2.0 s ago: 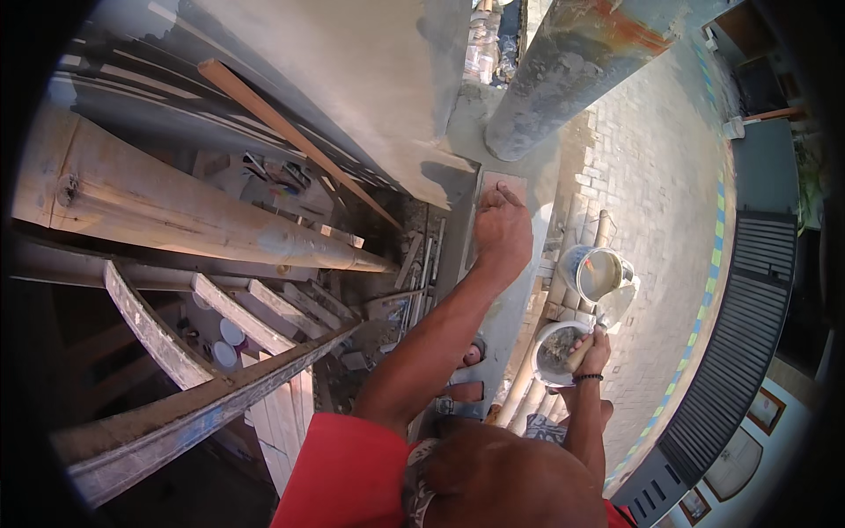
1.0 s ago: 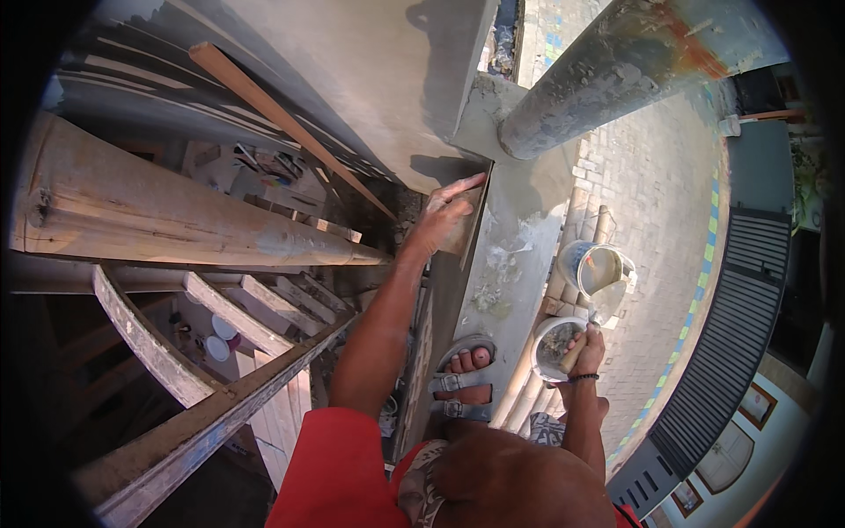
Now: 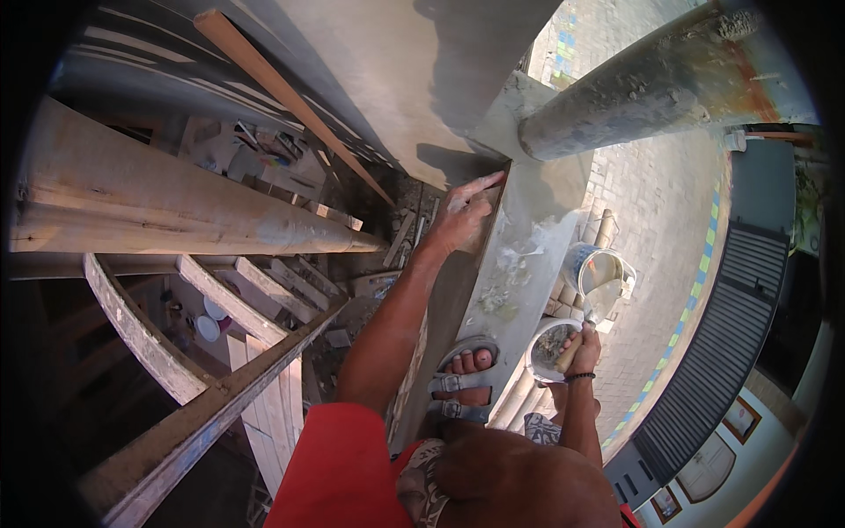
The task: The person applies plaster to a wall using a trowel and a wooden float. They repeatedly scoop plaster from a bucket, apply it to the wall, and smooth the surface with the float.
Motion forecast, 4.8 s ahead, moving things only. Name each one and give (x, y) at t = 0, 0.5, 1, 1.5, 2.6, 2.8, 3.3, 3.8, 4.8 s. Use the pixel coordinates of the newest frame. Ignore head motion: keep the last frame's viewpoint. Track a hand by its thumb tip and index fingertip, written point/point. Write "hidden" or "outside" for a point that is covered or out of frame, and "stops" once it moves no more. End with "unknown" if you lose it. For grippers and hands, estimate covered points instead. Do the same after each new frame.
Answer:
wooden float: (483, 211) (458, 232) (499, 209) (524, 196) (520, 228) (518, 193) (541, 254) (528, 211) (540, 196)
left hand: (485, 209)/(501, 175) (461, 227)/(460, 199) (515, 224)/(499, 186) (541, 212)/(524, 174) (534, 247)/(516, 207) (533, 207)/(515, 169) (542, 275)/(537, 231) (537, 234)/(524, 188) (543, 225)/(532, 177)

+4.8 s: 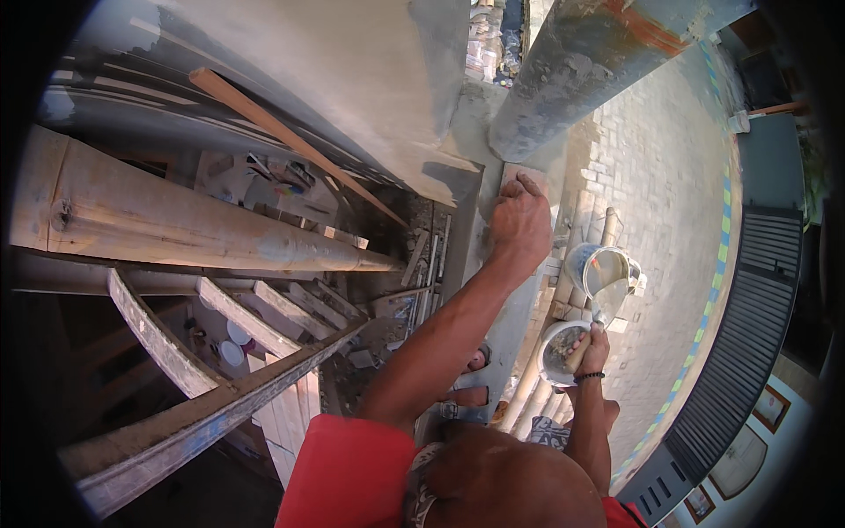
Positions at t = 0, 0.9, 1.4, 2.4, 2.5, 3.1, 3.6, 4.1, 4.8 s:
wooden float: (523, 198) (505, 258) (452, 267) (468, 220) (470, 217) (453, 229) (491, 210) (512, 272) (464, 252)
left hand: (529, 226)/(513, 181) (513, 275)/(496, 235) (451, 265)/(456, 232) (474, 199)/(485, 178) (475, 200)/(487, 179) (452, 215)/(458, 195) (503, 227)/(484, 186) (513, 294)/(505, 249) (463, 244)/(465, 212)

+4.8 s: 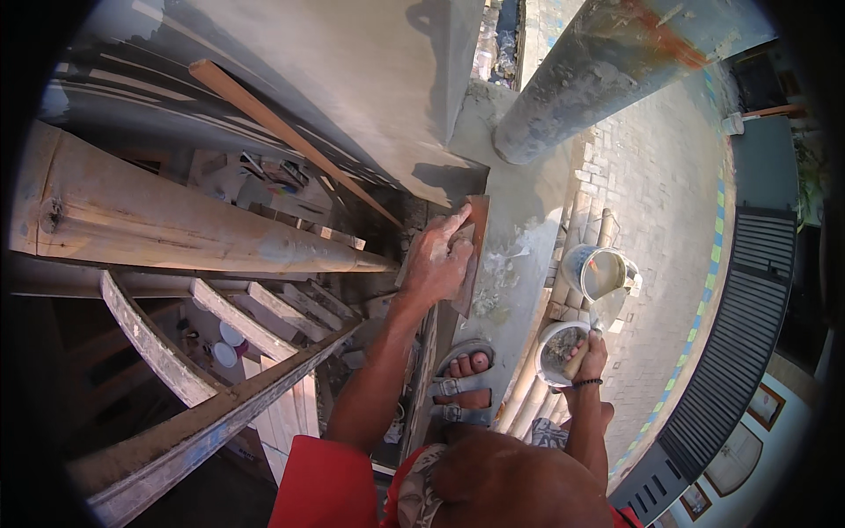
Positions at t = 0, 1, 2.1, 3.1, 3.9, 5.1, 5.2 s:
wooden float: (465, 253) (457, 231) (472, 220) (461, 232) (496, 206) (456, 223) (456, 223)
metal trowel with wooden handle: (597, 326) (588, 318) (587, 314) (582, 312) (590, 310) stops
left hand: (464, 246)/(465, 213) (457, 217)/(469, 201) (473, 205)/(484, 186) (459, 218)/(459, 198) (506, 228)/(492, 183) (453, 215)/(461, 183) (451, 209)/(463, 179)
right hand: (593, 331)/(589, 334) (585, 324)/(583, 330) (584, 321)/(580, 328) (580, 318)/(576, 323) (586, 318)/(584, 323) stops

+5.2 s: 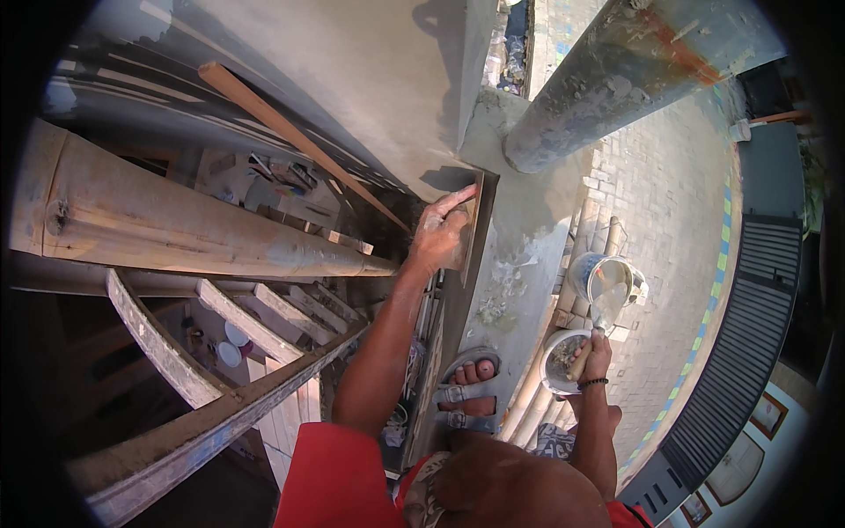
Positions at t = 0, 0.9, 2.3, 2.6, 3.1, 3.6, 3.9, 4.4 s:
wooden float: (466, 231) (466, 241) (461, 235) (449, 232) (473, 188) (475, 184) (458, 200) (474, 183)
left hand: (462, 217)/(473, 187) (461, 230)/(472, 209) (459, 227)/(458, 204) (458, 239)/(436, 208) (481, 194)/(476, 173) (478, 192)/(482, 171) (463, 213)/(463, 190) (482, 194)/(484, 172)

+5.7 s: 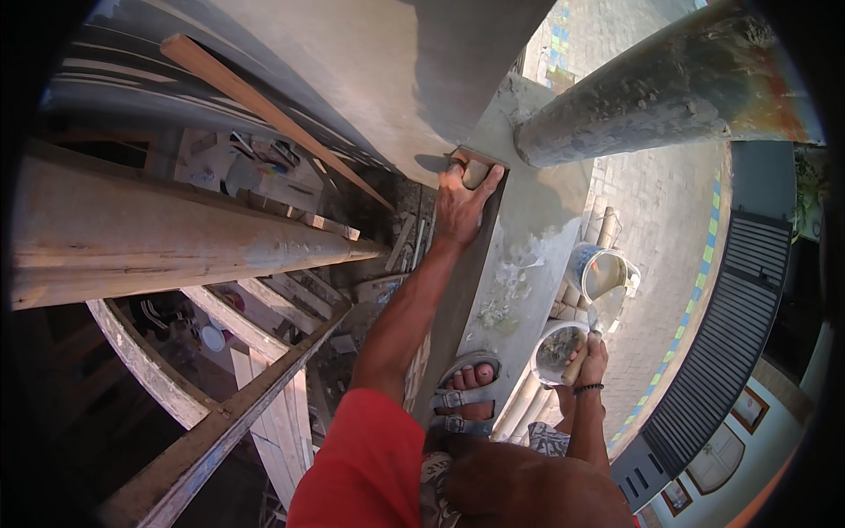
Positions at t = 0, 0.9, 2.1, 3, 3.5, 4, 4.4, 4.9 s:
wooden float: (475, 173) (471, 174) (469, 179) (460, 220) (480, 191) (479, 185) (535, 214) (476, 189)
left hand: (484, 187)/(499, 166) (481, 190)/(491, 165) (472, 196)/(486, 171) (468, 246)/(468, 202) (494, 205)/(477, 169) (496, 195)/(477, 160) (539, 244)/(538, 201) (487, 205)/(474, 169)

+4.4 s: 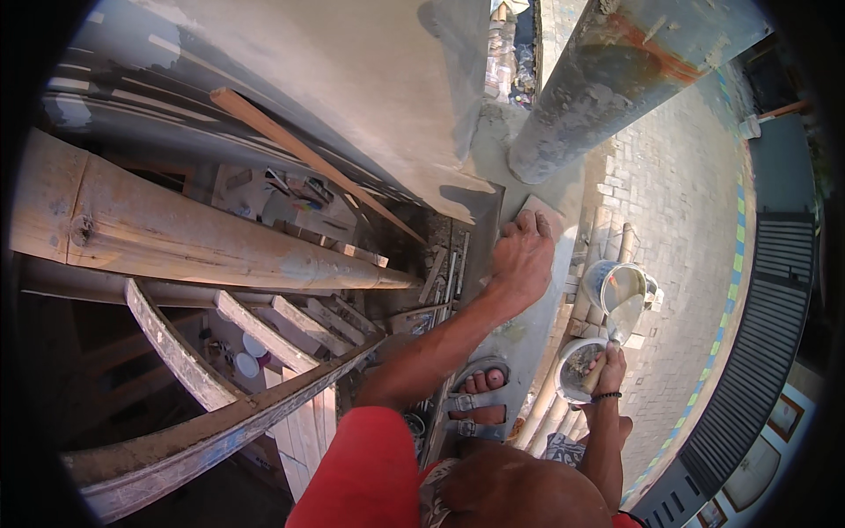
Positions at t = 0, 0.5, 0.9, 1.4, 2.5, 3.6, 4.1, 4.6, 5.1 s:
wooden float: (533, 227) (477, 209) (479, 206) (492, 211) (416, 244) (466, 201) (426, 280) (631, 349) (616, 293)
metal trowel with wooden handle: (617, 337) (617, 336) (615, 335) (610, 333) (616, 335) (610, 337) (625, 343) (644, 380) (630, 402)
left hand: (539, 254)/(535, 216) (487, 222)/(474, 191) (495, 213)/(478, 184) (502, 226)/(487, 191) (422, 249)/(394, 221) (475, 213)/(476, 191) (428, 291)/(403, 257) (637, 355)/(640, 324) (616, 298)/(619, 290)
right hand: (611, 343)/(608, 349) (612, 342)/(609, 348) (611, 342)/(607, 349) (607, 338)/(604, 347) (611, 343)/(609, 349) (605, 345)/(602, 350) (618, 351)/(614, 356) (638, 383)/(635, 381) (625, 405)/(621, 401)

